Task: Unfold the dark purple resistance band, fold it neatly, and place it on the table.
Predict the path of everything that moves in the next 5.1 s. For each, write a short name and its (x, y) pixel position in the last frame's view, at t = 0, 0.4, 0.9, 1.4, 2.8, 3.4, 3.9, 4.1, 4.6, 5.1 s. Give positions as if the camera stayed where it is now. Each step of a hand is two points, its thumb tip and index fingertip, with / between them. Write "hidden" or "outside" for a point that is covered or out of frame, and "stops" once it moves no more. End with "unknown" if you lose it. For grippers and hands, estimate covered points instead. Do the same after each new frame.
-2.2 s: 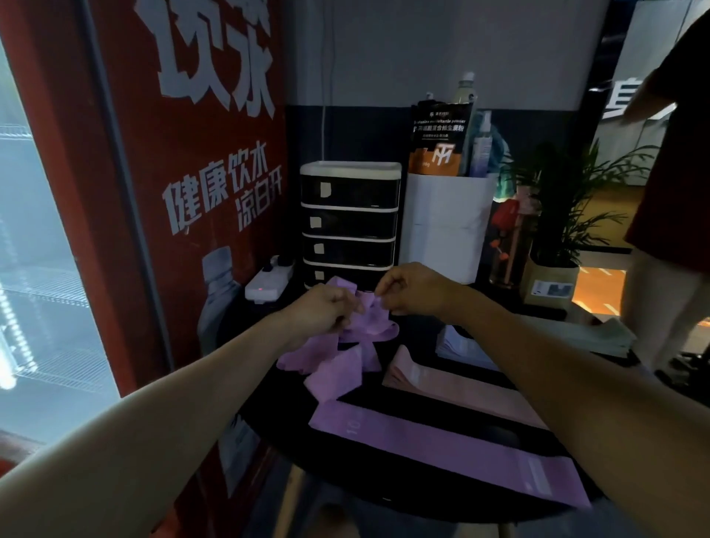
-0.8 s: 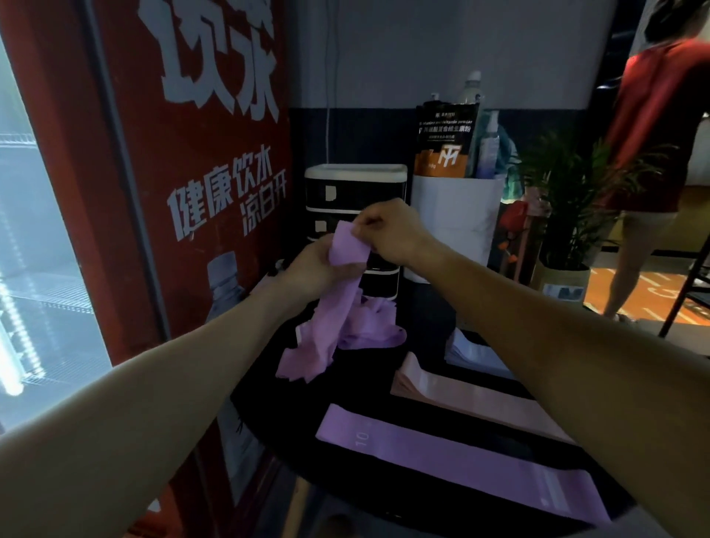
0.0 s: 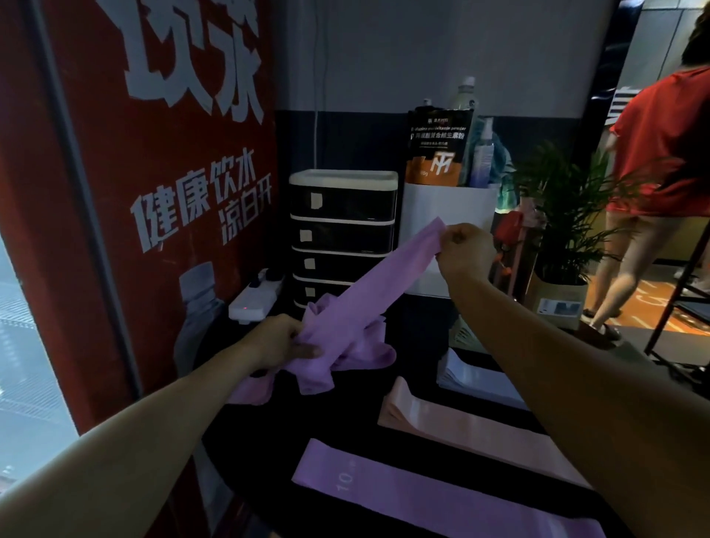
purple resistance band: (369, 294) (383, 290) (382, 333) (346, 355) (393, 335) (361, 269) (356, 324) (378, 360) (417, 373) (420, 348)
left hand: (324, 348)/(289, 341) (305, 330)/(305, 315) (347, 311)/(337, 306) (350, 304)/(349, 298) (351, 272)/(353, 275) (355, 191)/(354, 208) (384, 189)/(394, 187) (384, 208)/(394, 213) (436, 248)/(447, 253) (430, 215)/(442, 208)
right hand: (450, 230)/(440, 236) (474, 250)/(462, 252) (437, 271)/(422, 279) (362, 318)/(360, 316) (398, 284)/(391, 285) (382, 179)/(385, 171) (384, 163)/(387, 187) (406, 213)/(405, 215) (454, 221)/(455, 231) (437, 248)/(445, 259)

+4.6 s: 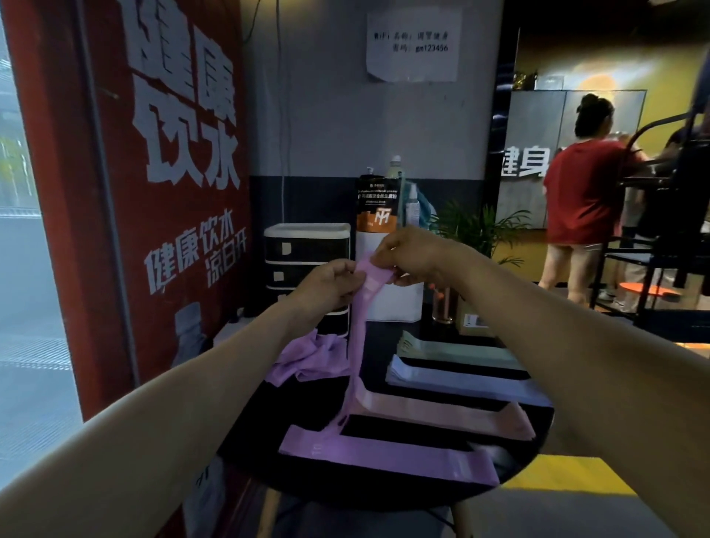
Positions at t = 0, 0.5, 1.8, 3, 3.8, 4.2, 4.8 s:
purple resistance band: (356, 349) (358, 336) (389, 360) (389, 454) (384, 456) (353, 440) (353, 440)
left hand: (364, 275)/(370, 278) (358, 256)/(365, 252) (369, 393)/(371, 396) (300, 417)/(293, 418) (296, 430)/(292, 425) (303, 398)/(297, 395) (300, 362)/(294, 350)
right hand: (371, 259)/(372, 265) (362, 275)/(370, 281) (444, 279)/(444, 275) (488, 450)/(492, 472) (491, 454)/(493, 471) (442, 412)/(443, 402) (349, 360)/(348, 352)

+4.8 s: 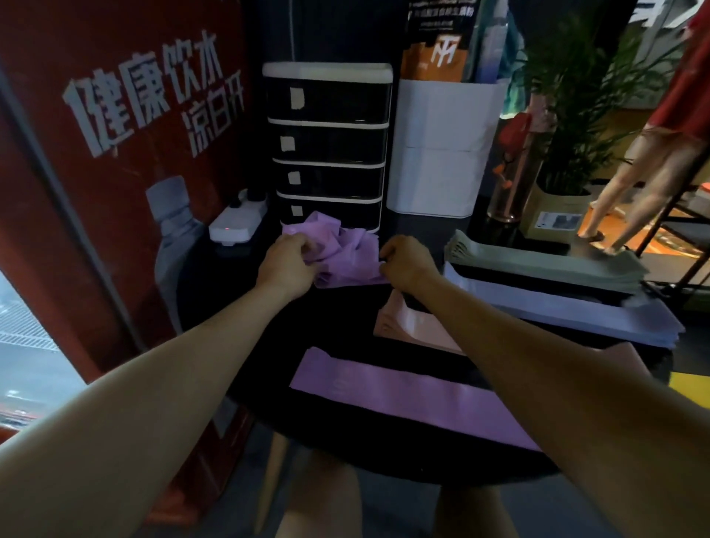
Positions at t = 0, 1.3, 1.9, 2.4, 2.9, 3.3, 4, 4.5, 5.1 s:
purple resistance band: (344, 261) (346, 180) (326, 189) (343, 206) (344, 205) (338, 168) (344, 152) (394, 247) (435, 366)
left hand: (319, 263)/(311, 247) (326, 160)/(326, 170) (335, 85)/(337, 102) (334, 115)/(331, 99) (340, 105)/(343, 97) (344, 72)/(349, 52) (268, 69)/(264, 45) (283, 197)/(282, 189) (301, 322)/(299, 313)
right hand: (384, 265)/(383, 254) (395, 103)/(387, 104) (345, 112)/(350, 111) (364, 114)/(355, 103) (350, 107)/(348, 110) (348, 57)/(347, 55) (397, 224)/(414, 215) (506, 286)/(507, 288) (582, 397)/(587, 398)

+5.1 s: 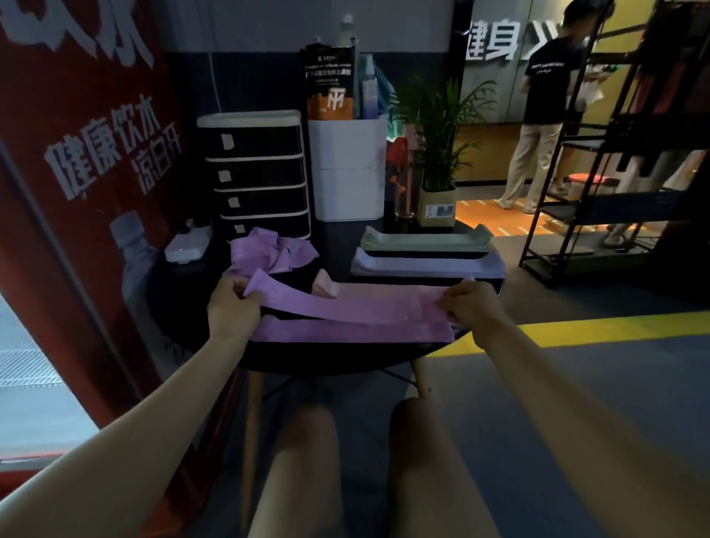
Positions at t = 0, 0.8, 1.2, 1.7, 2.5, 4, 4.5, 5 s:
purple resistance band: (349, 308) (355, 327) (355, 326) (344, 329) stops
purple resistance band: hidden hidden hidden hidden (252, 255) (255, 243) (284, 222) (270, 258)
left hand: (253, 292)/(250, 286) (269, 329)/(259, 320) (265, 326)/(259, 319) (286, 333)/(266, 297) (275, 293)/(270, 273) (239, 230)/(242, 214) (233, 197)/(234, 203) (255, 204)/(252, 207)
right hand: (438, 307)/(441, 307) (455, 325)/(448, 324) (454, 320)/(451, 316) (342, 344)/(350, 307) (309, 282)/(309, 272) (248, 202)/(237, 205) (269, 184)/(258, 190) (254, 228)/(249, 211)

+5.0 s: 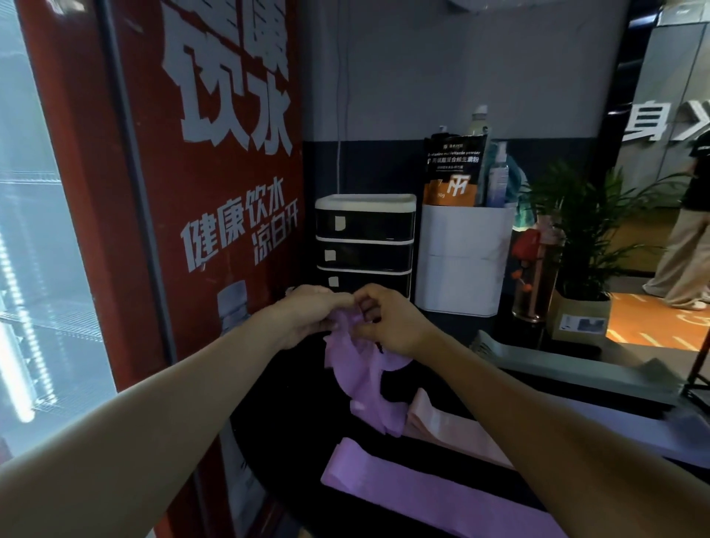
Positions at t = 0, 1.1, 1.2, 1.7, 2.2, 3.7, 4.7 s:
purple resistance band: (362, 372) (378, 337) (380, 330) (384, 307) (414, 328) outside outside
left hand: (356, 303)/(352, 304) (370, 267)/(368, 265) (371, 258)/(369, 255) (389, 217)/(387, 216) (343, 224)/(343, 224) (343, 453)/(338, 440) (351, 436)/(353, 435)
right hand: (350, 332)/(348, 310) (384, 258)/(373, 258) (385, 253)/(375, 249) (374, 271)/(375, 250) (459, 389)/(457, 384) outside (619, 532)/(615, 500)

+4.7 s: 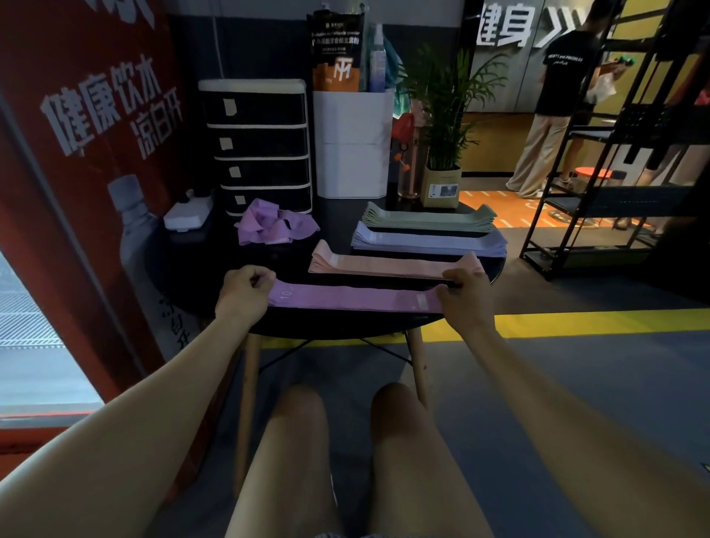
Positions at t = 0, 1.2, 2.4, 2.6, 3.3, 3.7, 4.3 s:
purple resistance band: (355, 297) (312, 254) stops
purple resistance band: (270, 224) (274, 228) (295, 175) (265, 194) (267, 176) (263, 152) (292, 167)
left hand: (269, 273)/(271, 275) (270, 245)/(268, 232) (234, 89)/(241, 97) (232, 104)/(235, 114) (232, 98)/(238, 94) (266, 95)/(272, 74) (282, 101)/(282, 96)
right hand: (441, 286)/(442, 274) (294, 242)/(291, 234) (284, 137)/(279, 127) (305, 123)/(301, 122) (286, 123)/(289, 132) (269, 76)/(264, 94) (292, 81)/(286, 88)

